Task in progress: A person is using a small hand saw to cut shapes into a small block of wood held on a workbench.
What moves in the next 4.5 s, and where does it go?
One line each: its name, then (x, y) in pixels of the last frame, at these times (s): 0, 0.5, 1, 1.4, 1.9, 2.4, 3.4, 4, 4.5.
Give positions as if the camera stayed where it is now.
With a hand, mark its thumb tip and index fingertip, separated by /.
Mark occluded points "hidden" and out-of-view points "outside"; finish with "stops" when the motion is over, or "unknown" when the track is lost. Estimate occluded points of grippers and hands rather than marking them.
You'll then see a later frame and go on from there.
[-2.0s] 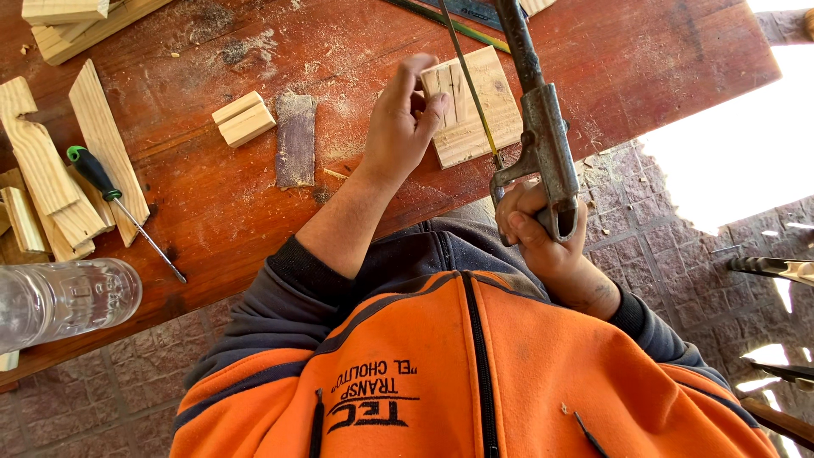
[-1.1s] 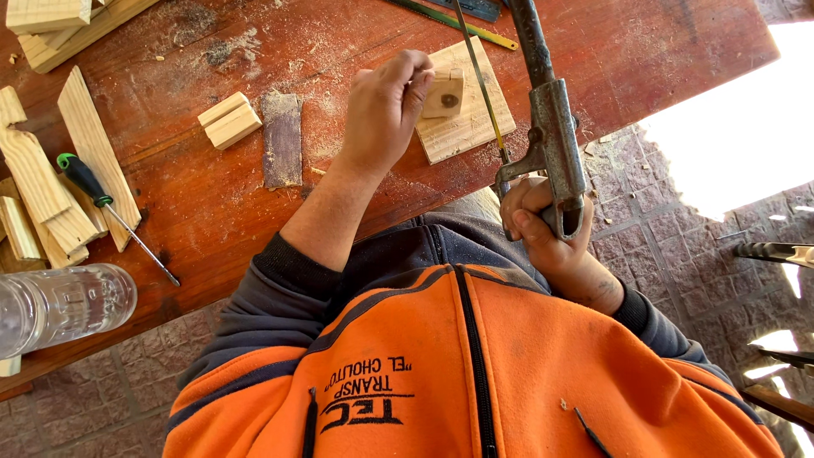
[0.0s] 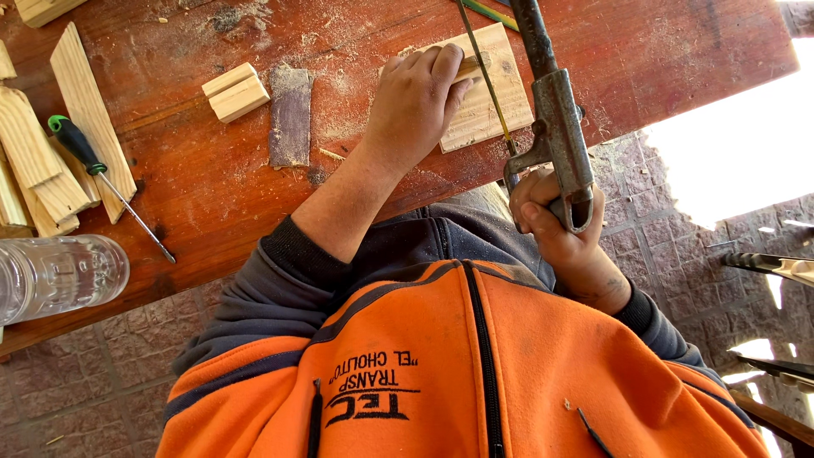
metal hacksaw: (551, 81) (532, 83) (536, 104) (547, 82) (564, 83) (560, 81) (551, 107) (514, 110) (537, 97)
small wood block with a dark knot: (468, 67) (462, 63) (457, 51) (459, 49) (456, 47) (450, 52) (446, 74) stops
left hand: (472, 81)/(456, 65) (466, 75)/(454, 59) (460, 63)/(446, 58) (459, 62)/(447, 53) (449, 56)/(442, 53) (445, 48)/(433, 48) (456, 111)/(434, 50) (457, 116)/(431, 49) (460, 121)/(438, 47)
right hand: (525, 205)/(537, 214) (514, 204)/(524, 217) (522, 216)/(533, 232) (533, 207)/(543, 221) (550, 217)/(557, 229) (547, 211)/(555, 222) (534, 217)/(543, 228) (508, 211)/(519, 228) (526, 215)/(532, 227)

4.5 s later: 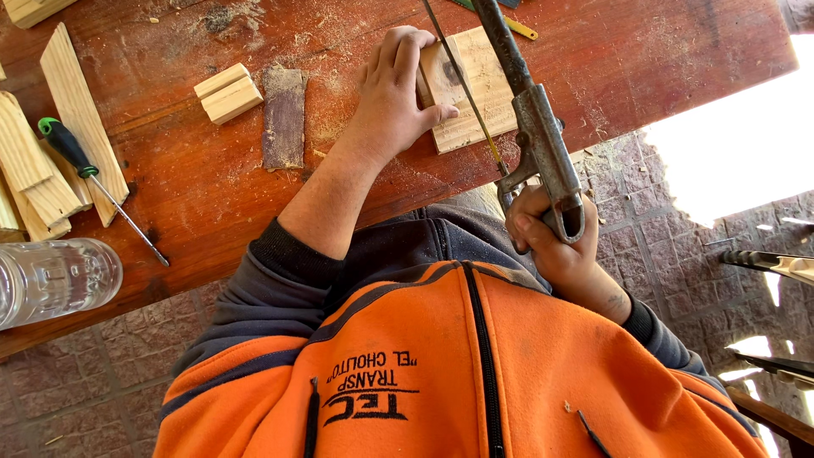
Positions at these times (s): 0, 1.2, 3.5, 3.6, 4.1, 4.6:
metal hacksaw: (530, 98) (506, 91) (535, 115) (538, 109) (598, 130) (541, 133)
small wood block with a dark knot: (443, 75) (450, 75) hidden (448, 77) (457, 57) (447, 76)
right hand: (520, 217)/(526, 229) (496, 194)/(502, 211) (517, 211)/(530, 224) (518, 211)/(530, 224) (541, 230)/(550, 240) (518, 225)/(531, 236)

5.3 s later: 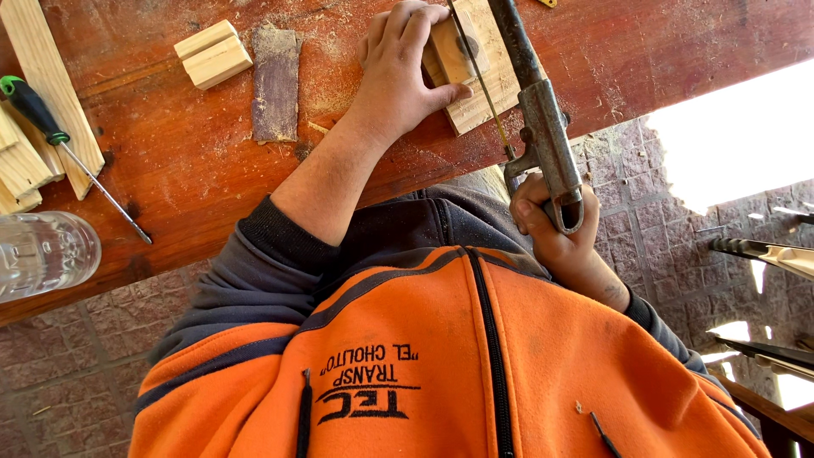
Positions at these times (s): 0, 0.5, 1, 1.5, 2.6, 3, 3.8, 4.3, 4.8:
metal hacksaw: (535, 93) (546, 98) (528, 89) (553, 112) (526, 45) (528, 48) (545, 65) (533, 48) (526, 58)
left hand: (469, 99)/(447, 18) (472, 93)/(443, 16) (472, 93)/(445, 17) (473, 89)/(443, 18) (469, 80)/(439, 9) stops
right hand: (521, 202)/(527, 214) (548, 225)/(550, 232) (536, 196)/(542, 214) (545, 204)/(550, 217) (536, 161)/(541, 184) (533, 165)/(538, 186) (536, 170)/(542, 193) (531, 154)/(535, 166) (527, 162)/(532, 184)

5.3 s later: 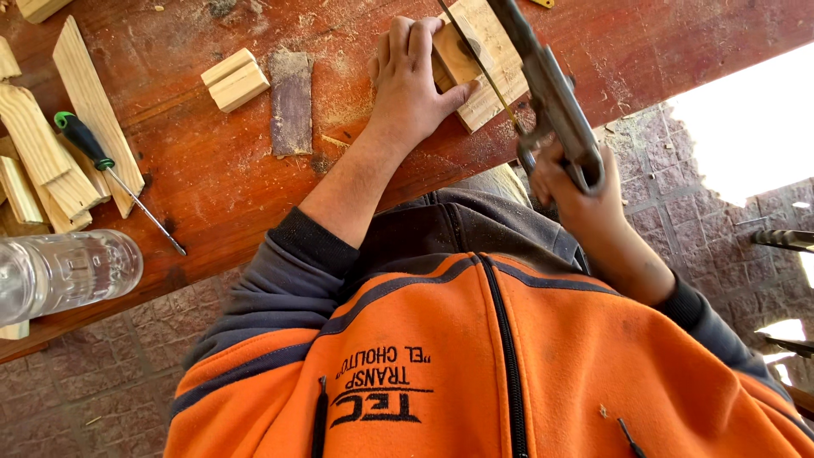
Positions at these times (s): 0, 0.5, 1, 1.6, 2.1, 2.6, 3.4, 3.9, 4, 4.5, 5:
metal hacksaw: (539, 61) (547, 72) (561, 67) (537, 49) (577, 131) (566, 134) (609, 126) (588, 103) (582, 110) (579, 108) (572, 72)
small wood block with a dark knot: (458, 52) (460, 52) (459, 51) (459, 49) (481, 89) (498, 95) (494, 84) stops
square wooden board: (485, 64) (485, 64) (485, 64) (485, 64) (487, 64) (504, 69) (505, 61) (506, 62) (503, 67) stops
left hand: (477, 86)/(440, 28) (475, 86)/(441, 28) (477, 82)/(442, 26) (478, 81)/(437, 19) (498, 122)/(467, 62) (509, 132)/(483, 67) (514, 117)/(479, 68) (511, 123)/(479, 56) (510, 125)/(473, 56) (512, 125)/(461, 64) (512, 126)/(461, 64)
right hand: (541, 163)/(545, 180) (542, 163)/(549, 181) (548, 164)/(561, 182) (537, 155)/(545, 175) (571, 210)/(576, 228) (566, 216)/(567, 234) (592, 209)/(594, 228) (571, 187)/(573, 207) (569, 190)/(570, 207) (575, 193)/(578, 215) (570, 171)/(575, 193)

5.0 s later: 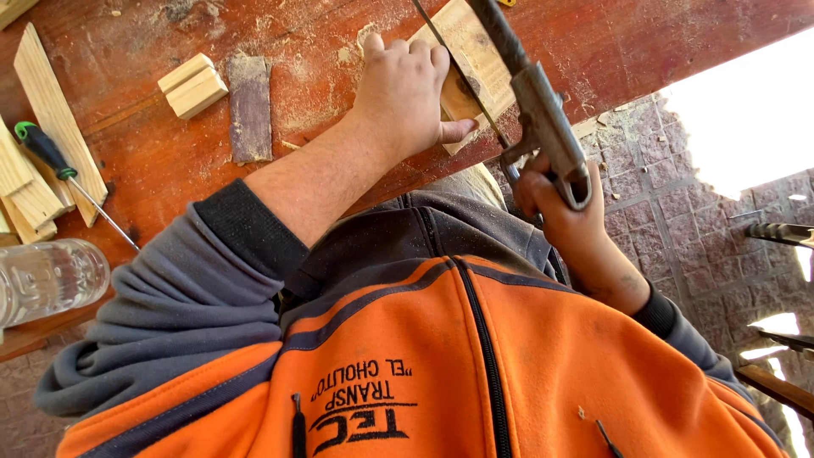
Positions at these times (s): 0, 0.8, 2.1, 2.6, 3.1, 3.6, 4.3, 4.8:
metal hacksaw: (529, 79) (516, 65) (576, 156) (577, 158) (585, 164) (584, 183) (583, 121) (595, 202)
small wood block with a dark knot: (460, 92) (463, 96) (465, 100) (465, 101) (467, 102) (471, 107) (510, 129) (506, 114)
square wooden board: (464, 74) (469, 69) (471, 74) (471, 73) (474, 74) (469, 72) (512, 94) (519, 92)
left hand: (480, 130)/(426, 68) (481, 132)/(434, 59) (485, 133)/(435, 67) (485, 134)/(437, 69) (486, 135)/(434, 70) (486, 144)/(441, 78) (519, 166)/(487, 93) (521, 151)/(478, 86)
right hand: (530, 180)/(535, 203) (519, 166)/(525, 190) (555, 223)/(555, 247) (554, 228)/(559, 251) (561, 231)/(560, 253) (567, 255)/(567, 276) (555, 202)/(546, 229) (562, 264)/(565, 274)

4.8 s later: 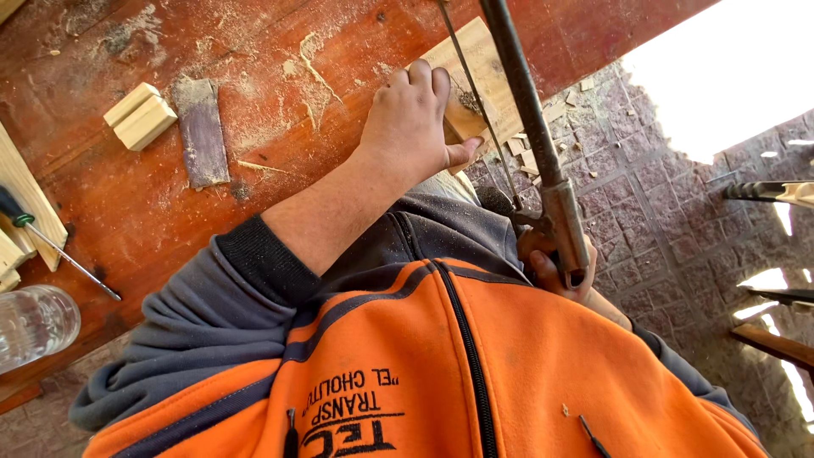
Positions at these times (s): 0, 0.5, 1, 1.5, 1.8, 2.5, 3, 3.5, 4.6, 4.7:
metal hacksaw: (556, 188) (568, 197) (546, 140) (545, 140) (553, 160) (551, 144) (567, 171) (550, 146) (553, 168) (538, 141)
small wood block with a dark knot: (463, 111) (473, 120) (451, 71) (450, 81) (462, 98) (464, 95) (466, 95) (466, 96) (458, 90) (459, 91)
square wooden board: (473, 88) (480, 96) (472, 95) (451, 61) (445, 61) (446, 59) (449, 58) (448, 60) (440, 58) (439, 60)
left hand: (483, 145)/(431, 86) (484, 157)/(440, 88) (473, 106)/(418, 43) (467, 117)/(417, 58) (475, 135)/(437, 67) (481, 133)/(435, 68) (482, 128)/(437, 63) (483, 126)/(437, 66) (475, 125)/(429, 60) (475, 123)/(429, 61)
right hand: (531, 254)/(537, 263) (549, 265)/(549, 277) (530, 209)/(526, 220) (532, 217)/(529, 240) (540, 236)/(538, 247) (541, 210)/(538, 237) (548, 225)/(550, 245) (537, 213)/(537, 223) (543, 227)/(539, 234) (536, 213)/(530, 219)

